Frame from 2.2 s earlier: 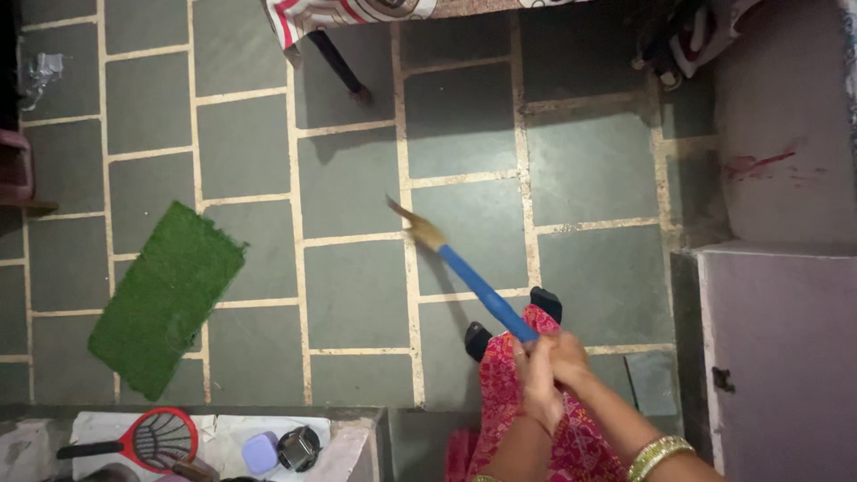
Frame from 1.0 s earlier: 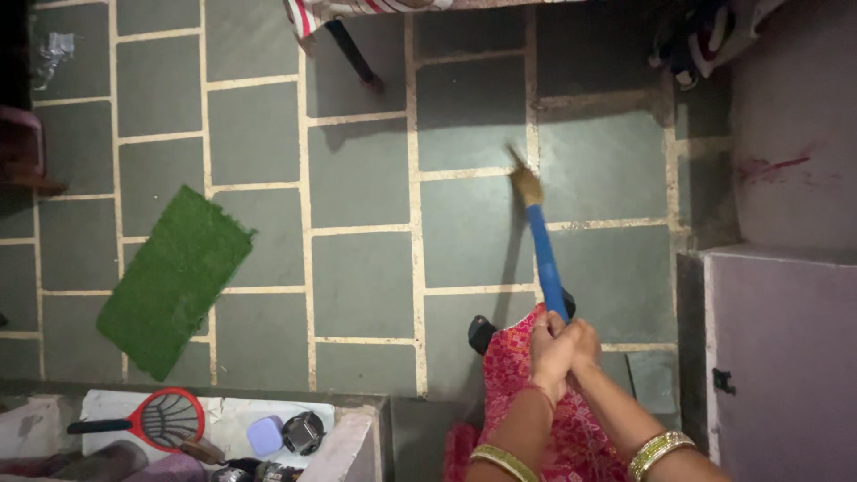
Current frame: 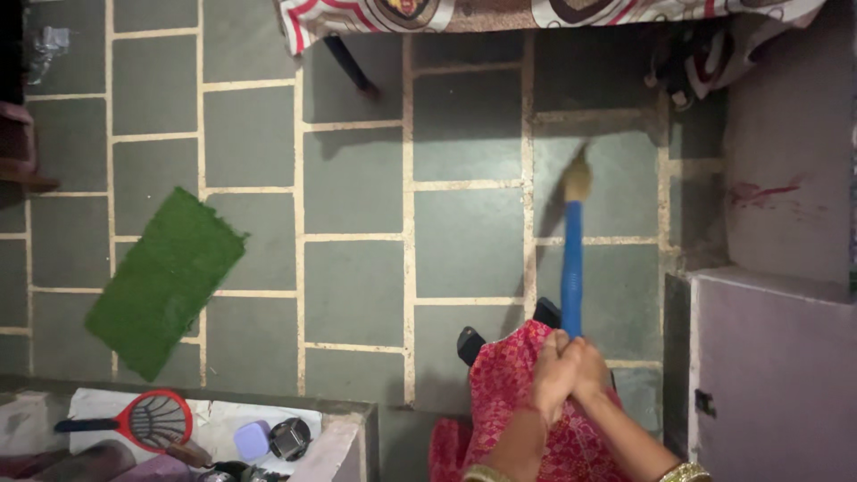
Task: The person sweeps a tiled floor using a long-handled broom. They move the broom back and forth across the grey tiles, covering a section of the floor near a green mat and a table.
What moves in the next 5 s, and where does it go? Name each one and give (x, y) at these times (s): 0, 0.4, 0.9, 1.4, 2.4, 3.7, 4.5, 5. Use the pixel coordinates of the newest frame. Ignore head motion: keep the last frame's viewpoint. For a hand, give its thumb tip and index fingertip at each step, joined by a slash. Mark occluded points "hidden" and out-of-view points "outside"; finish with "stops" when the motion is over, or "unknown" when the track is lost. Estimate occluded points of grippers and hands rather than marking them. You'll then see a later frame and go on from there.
blue-handled grass broom: (573, 248) (471, 266) (539, 226) (509, 262) (518, 291) (468, 253) (479, 244) (515, 262)
left hand: (575, 342)/(571, 335) (534, 331)/(531, 329) (563, 313)/(545, 302) (575, 345)/(564, 342) (590, 374)/(559, 348) (523, 347)/(500, 329) (538, 342)/(508, 325) (569, 348)/(536, 328)
right hand: (559, 334)/(571, 351) (520, 335)/(531, 341) (548, 308)/(560, 328) (552, 335)/(562, 357) (582, 376)/(553, 351) (509, 351)/(519, 348) (523, 344)/(531, 342) (557, 357)/(553, 355)

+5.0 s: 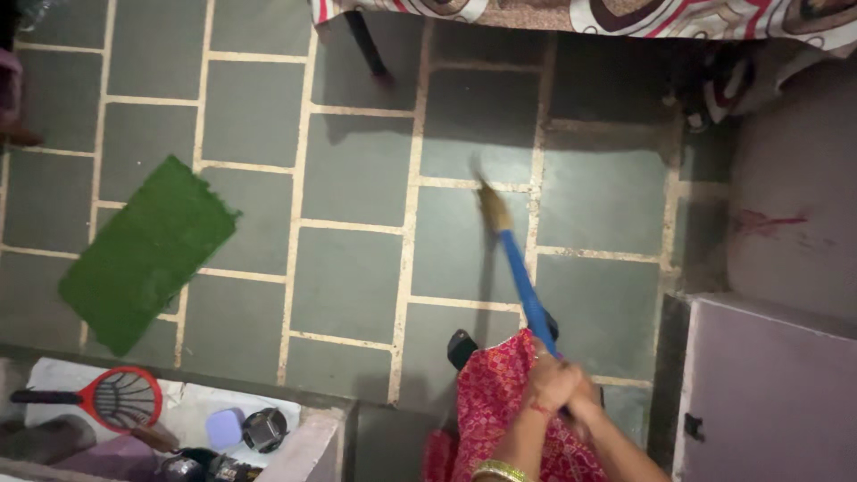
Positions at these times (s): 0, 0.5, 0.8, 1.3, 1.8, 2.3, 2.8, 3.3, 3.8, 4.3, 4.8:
blue-handled grass broom: (518, 269) (456, 270) (548, 277) (447, 270) (547, 265) (462, 288) (558, 241) (482, 291) (536, 267) (559, 341) (473, 362)
left hand: (568, 363)/(535, 339) (528, 349)/(505, 333) (567, 365)/(548, 347) (532, 349)/(527, 351) (581, 356)/(565, 355) (548, 348)/(505, 344) (585, 359)/(550, 328) (567, 366)/(530, 360) (565, 388)/(530, 365) (585, 432)/(556, 414) (561, 454)/(525, 437)
right hand: (552, 371)/(548, 368) (521, 359)/(519, 358) (558, 371)/(554, 375) (504, 355)/(516, 350) (552, 350)/(550, 362) (511, 351)/(526, 355) (547, 345)/(548, 353) (531, 372)/(538, 374) (538, 380)/(546, 380) (563, 430)/(563, 437) (529, 456)/(541, 457)

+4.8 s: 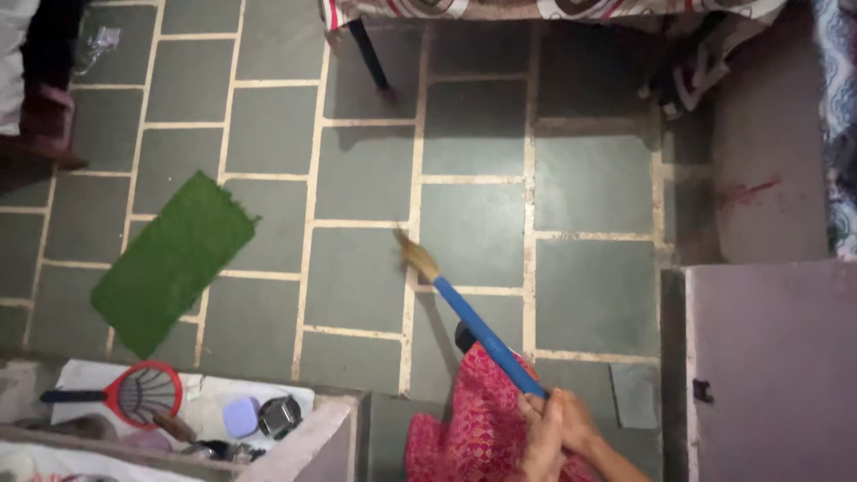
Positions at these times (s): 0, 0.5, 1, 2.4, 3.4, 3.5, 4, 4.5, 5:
blue-handled grass broom: (471, 320) (588, 338) (493, 368) (534, 334) (505, 335) (466, 349) (534, 366) (471, 331) (554, 359)
left hand: (559, 394)/(526, 390) (630, 433)/(604, 417) (569, 441)/(550, 431) (553, 432)/(526, 404) (535, 463)/(512, 431) (517, 460)/(495, 434) (571, 479)/(536, 445) (515, 441)/(489, 413) (565, 466)/(537, 429)
right hand: (529, 400)/(542, 406) (595, 423)/(608, 439) (536, 440)/(547, 449) (529, 413)/(534, 432) (516, 450)/(528, 448) (499, 453)/(510, 449) (541, 461)/(542, 469) (489, 429)/(502, 438) (538, 444)/(534, 453)

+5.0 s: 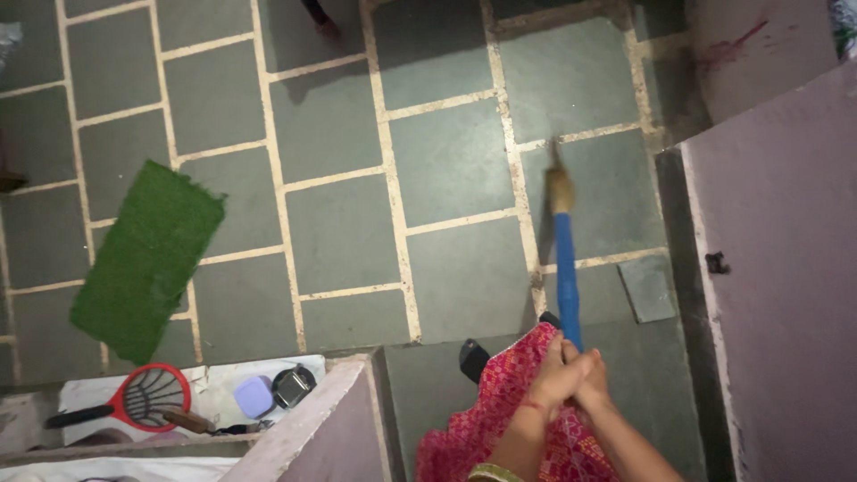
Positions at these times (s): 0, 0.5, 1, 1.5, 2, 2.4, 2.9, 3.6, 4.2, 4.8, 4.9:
blue-handled grass broom: (565, 257) (467, 262) (562, 252) (476, 247) (513, 236) (489, 268) (495, 235) (558, 246) (558, 274) (460, 282) (475, 279)
left hand: (596, 353)/(560, 329) (540, 339)/(505, 327) (580, 350)/(550, 324) (541, 314)/(507, 305) (550, 342)/(523, 323) (551, 360)/(518, 343) (545, 339)/(513, 320) (585, 351)/(551, 326) (594, 370)/(569, 348) (517, 352)/(494, 342) (528, 359)/(506, 347)
right hand: (563, 348)/(561, 359) (513, 344)/(518, 348) (553, 341)/(550, 351) (514, 321)/(525, 330) (528, 340)/(533, 340) (530, 362)/(538, 364) (523, 339)/(531, 341) (564, 345)/(570, 358) (564, 358)/(569, 375) (495, 355)/(501, 355) (504, 360)/(510, 361)

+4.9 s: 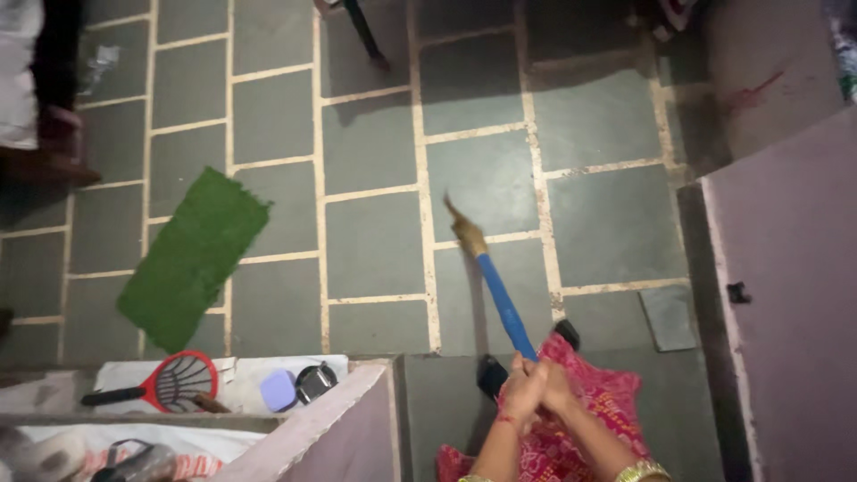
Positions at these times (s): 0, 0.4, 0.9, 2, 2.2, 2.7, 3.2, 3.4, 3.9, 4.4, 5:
blue-handled grass broom: (498, 289) (534, 241) (516, 227) (557, 201) (553, 171) (494, 168) (469, 141) (452, 167) (517, 131) (466, 165) (440, 148)
left hand: (548, 362)/(526, 355) (558, 322)/(539, 311) (579, 285)/(546, 286) (613, 252)/(582, 255) (587, 231)/(568, 234) (544, 193)/(541, 200) (518, 173)/(518, 184) (517, 182)/(516, 193) (541, 171)/(528, 180) (534, 187)/(515, 194) (499, 181)/(475, 185)
right hand: (523, 371)/(528, 374) (536, 335)/(540, 340) (553, 301)/(560, 307) (577, 266)/(584, 281) (556, 250)/(571, 261) (530, 217)/(527, 227) (517, 214)/(524, 215) (508, 219)/(516, 227) (539, 203)/(543, 208) (523, 210)/(527, 220) (502, 218)/(512, 226)

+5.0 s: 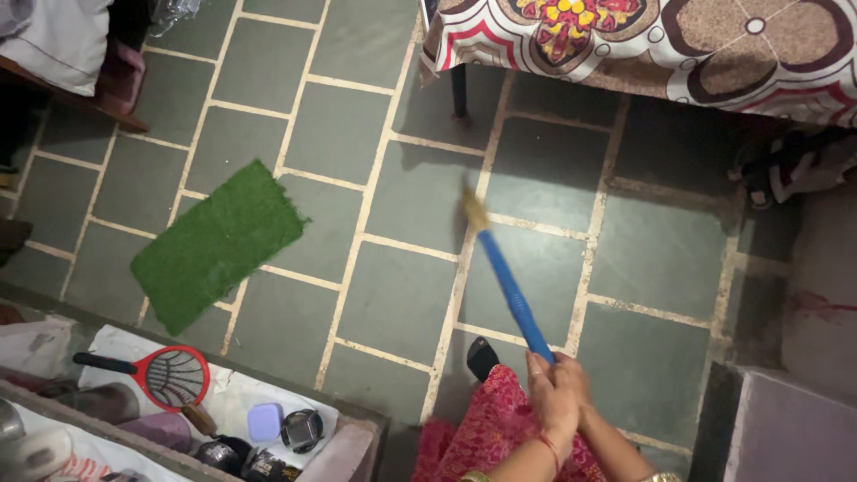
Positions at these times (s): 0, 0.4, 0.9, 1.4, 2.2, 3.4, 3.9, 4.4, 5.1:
blue-handled grass broom: (505, 276) (558, 306) (533, 301) (627, 326) (574, 327) (618, 293) (537, 304) (587, 300) (604, 336)
left hand: (557, 362)/(530, 345) (603, 393)/(587, 383) (604, 388)/(560, 375) (677, 406)/(650, 387) (654, 414)/(615, 393) (649, 372)/(630, 365) (614, 366)/(579, 361) (612, 382)/(589, 368) (643, 429)/(641, 421)
right hand: (541, 367)/(547, 374) (576, 381)/(574, 391) (565, 381)/(577, 381) (618, 387)/(611, 391) (600, 400)/(598, 406) (606, 362)/(610, 369) (573, 372)/(587, 380) (572, 374)/(577, 381) (611, 391)/(607, 408)

